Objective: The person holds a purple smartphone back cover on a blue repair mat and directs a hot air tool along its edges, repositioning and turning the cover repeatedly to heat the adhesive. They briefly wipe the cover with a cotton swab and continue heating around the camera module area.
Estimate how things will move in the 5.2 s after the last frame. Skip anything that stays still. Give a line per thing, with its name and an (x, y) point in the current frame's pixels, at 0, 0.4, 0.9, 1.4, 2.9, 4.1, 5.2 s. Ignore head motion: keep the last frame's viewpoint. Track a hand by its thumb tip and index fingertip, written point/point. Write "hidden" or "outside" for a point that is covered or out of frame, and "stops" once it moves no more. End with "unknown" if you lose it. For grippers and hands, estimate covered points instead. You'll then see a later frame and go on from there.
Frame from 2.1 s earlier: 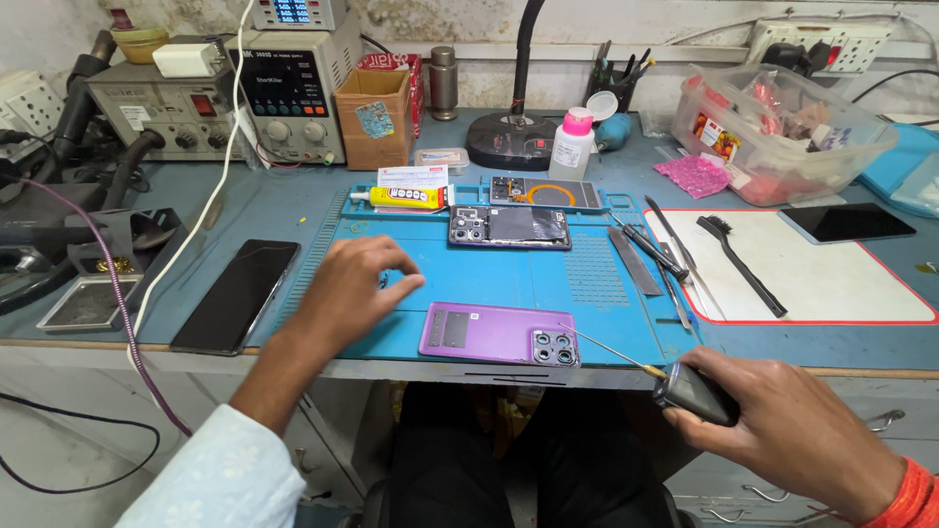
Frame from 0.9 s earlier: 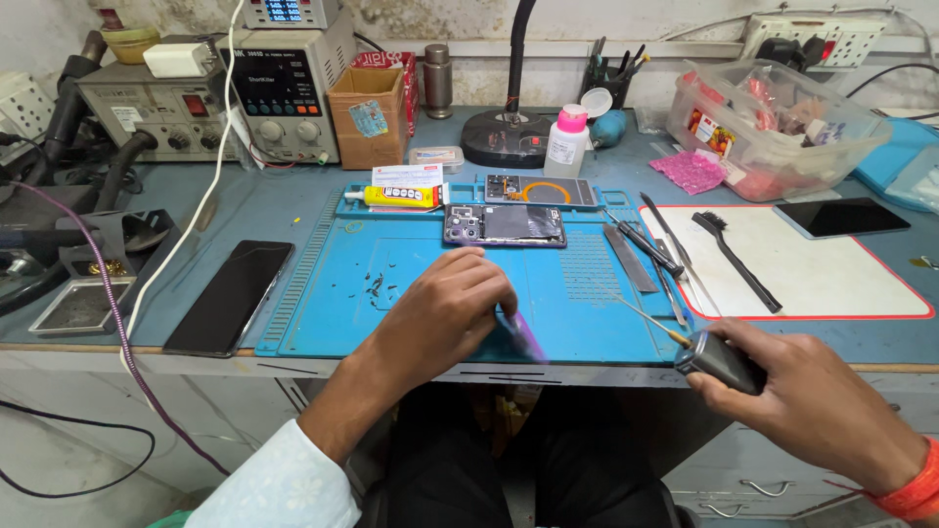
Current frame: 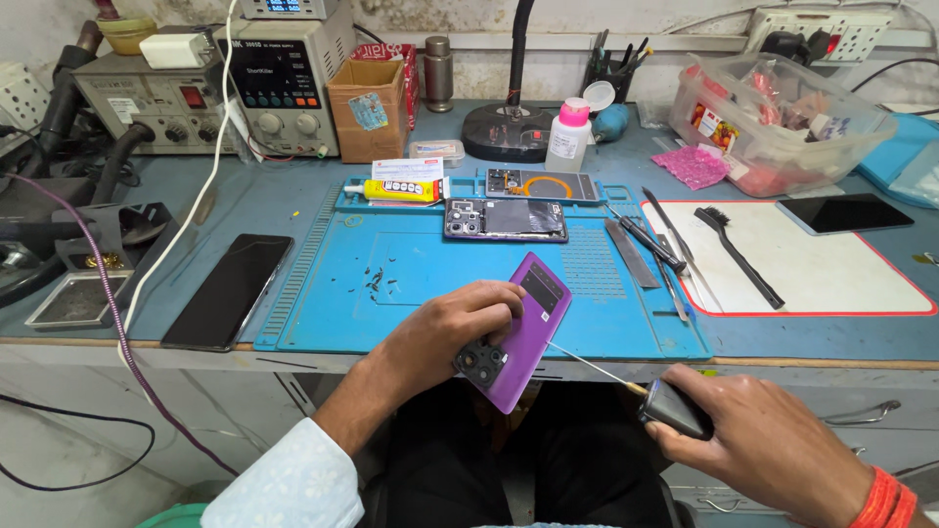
purple phone back cover: (516, 333) (517, 336) (516, 336) (517, 336) (518, 337) (512, 347) (511, 351)
dark handheld tool with thin metal rod: (669, 406) (674, 408) (672, 408) (674, 407) (669, 430) (684, 401) (690, 397)
left hand: (492, 341)/(499, 328) (493, 344)/(490, 333) (494, 342)/(488, 333) (497, 341)/(489, 333) (498, 341)/(505, 325) (492, 355)/(471, 344) (495, 361)/(471, 349)
right hand: (657, 430)/(673, 392) (664, 434)/(675, 395) (663, 435)/(673, 388) (664, 433)/(676, 390) (657, 462)/(668, 410) (673, 428)/(688, 395) (681, 424)/(692, 387)

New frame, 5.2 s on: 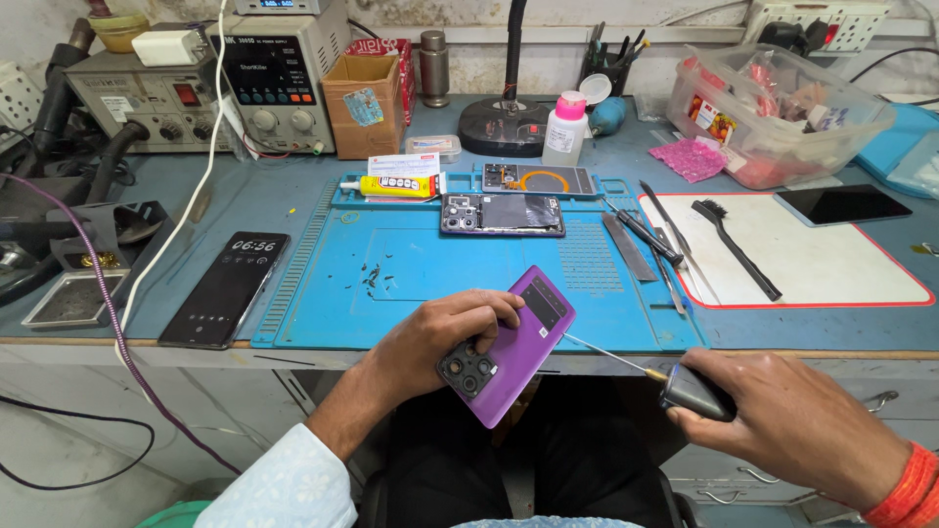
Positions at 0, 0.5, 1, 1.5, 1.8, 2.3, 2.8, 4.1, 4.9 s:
purple phone back cover: (509, 346) (532, 326) (523, 323) (515, 310) (512, 299) stops
dark handheld tool with thin metal rod: (688, 390) (700, 372) (726, 368) (719, 362) (702, 347) (707, 361) (708, 374) (714, 364) (714, 367)
left hand: (493, 356)/(470, 345) (492, 334)/(502, 322) (535, 370)/(531, 330) (525, 358)/(554, 271) (512, 351)/(555, 276) stops
right hand: (680, 417)/(690, 380) (682, 393)/(712, 369) (710, 389)/(735, 369) (711, 389)/(728, 355) (698, 375)/(703, 327) (700, 390)/(714, 351) (700, 406)/(715, 370) (707, 398)/(728, 363) (708, 400)/(718, 362)

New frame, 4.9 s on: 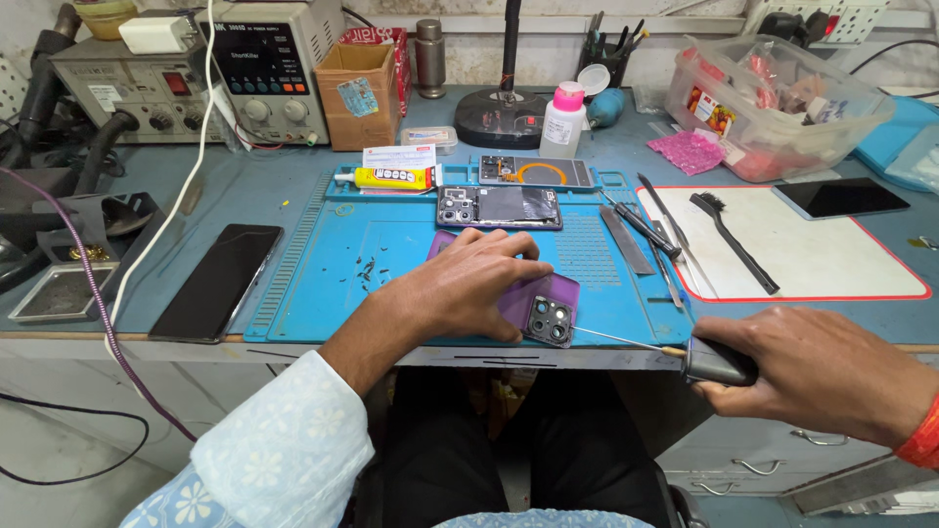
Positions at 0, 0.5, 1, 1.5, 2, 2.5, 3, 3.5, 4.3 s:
purple phone back cover: (512, 293) (507, 297) (504, 300) (502, 304) (498, 307) (498, 309) (504, 305) stops
dark handheld tool with thin metal rod: (710, 361) (708, 367) (704, 374) (701, 376) (699, 385) (694, 388) (714, 368) (705, 380) (683, 400)
left hand: (507, 342)/(551, 273) (508, 345)/(546, 274) (509, 346)/(545, 275) (510, 350)/(535, 277) (512, 354)/(530, 279) (515, 357)/(531, 277) (517, 356)/(542, 272) (534, 344)/(539, 263) (538, 341)/(533, 266)
right hand: (704, 393)/(714, 355) (704, 402)/(710, 359) (700, 407)/(702, 359) (688, 411)/(694, 357) (685, 417)/(691, 367) (686, 419)/(690, 362) (710, 402)/(714, 352) (694, 406)/(696, 373) (664, 413)/(671, 385)

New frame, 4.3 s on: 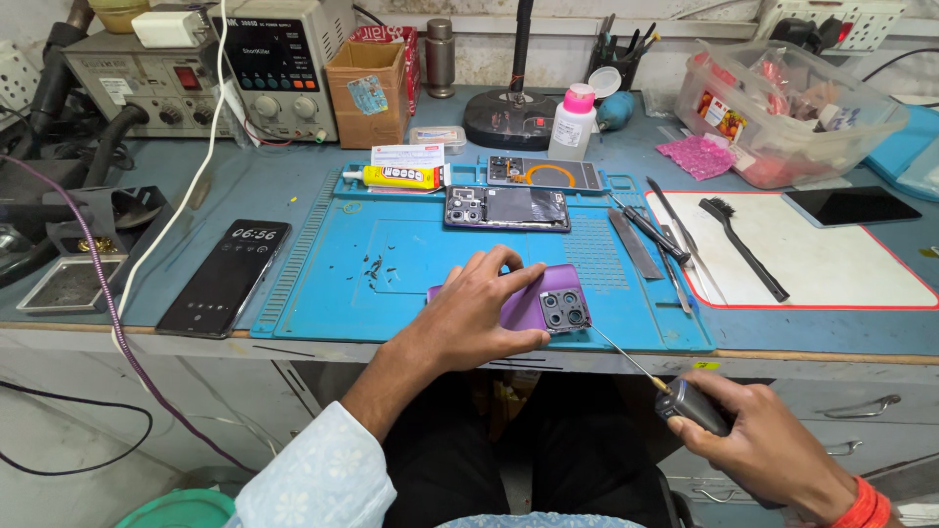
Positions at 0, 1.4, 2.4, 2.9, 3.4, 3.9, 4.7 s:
dark handheld tool with thin metal rod: (687, 406) (691, 402) (661, 388) (658, 387) (673, 387) (697, 376) (726, 384)
left hand: (543, 344)/(539, 268) (552, 358)/(549, 352) (519, 338)/(523, 333) (523, 333)/(522, 328) (447, 263)/(448, 263) (366, 262)/(367, 253) (528, 355)/(545, 275)
right hand: (667, 419)/(675, 390) (682, 431)/(678, 378) (654, 427)/(659, 371) (649, 421)/(660, 371) (651, 411)/(668, 377) (676, 398)/(697, 373) (722, 414)/(728, 371)

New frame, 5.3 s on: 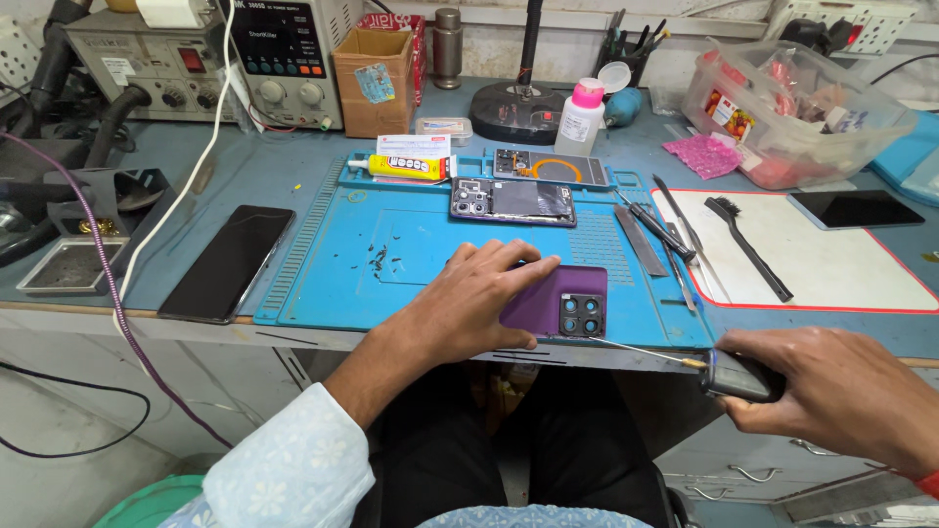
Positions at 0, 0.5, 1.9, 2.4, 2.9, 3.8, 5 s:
dark handheld tool with thin metal rod: (732, 374) (724, 376) (713, 375) (703, 384) (684, 391) (677, 361) (651, 350)
left hand: (528, 350)/(557, 261) (533, 350)/(555, 262) (535, 348)/(551, 262) (537, 348)/(549, 260) (537, 347)/(547, 260) (536, 328)/(536, 323) (514, 307)/(513, 305)
right hand: (726, 406)/(732, 355) (716, 410)/(721, 360) (700, 408)/(701, 355) (691, 413)/(691, 369) (678, 419)/(675, 379) (658, 397)/(662, 339) (635, 387)/(644, 339)

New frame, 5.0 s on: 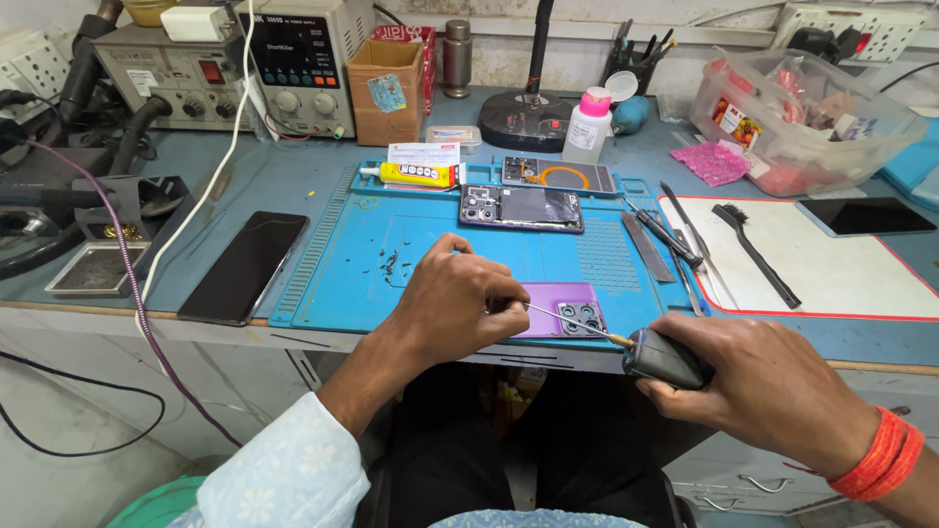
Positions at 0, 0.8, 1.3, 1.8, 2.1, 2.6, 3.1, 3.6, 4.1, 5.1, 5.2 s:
dark handheld tool with thin metal rod: (659, 356) (701, 354) (701, 362) (731, 379) (733, 377) (727, 375) (721, 384) (716, 385) (713, 381) (700, 396) (699, 396)
left hand: (522, 312)/(521, 310) (411, 254)/(409, 250) (417, 274)/(422, 254) (523, 358)/(549, 264) (526, 360)/(559, 251) (527, 360)/(553, 252) (530, 360)/(554, 258) (532, 358)/(555, 262) (533, 359)/(557, 263) (534, 353)/(549, 290) (535, 354)/(550, 290)
right hand: (643, 393)/(652, 345) (682, 380)/(702, 339) (683, 391)/(703, 350) (720, 411)/(728, 366) (724, 411)/(730, 360) (719, 411)/(721, 357) (709, 413)/(720, 369) (704, 415)/(715, 370) (700, 414)/(711, 367) (688, 420)/(689, 384) (688, 421)/(689, 385)

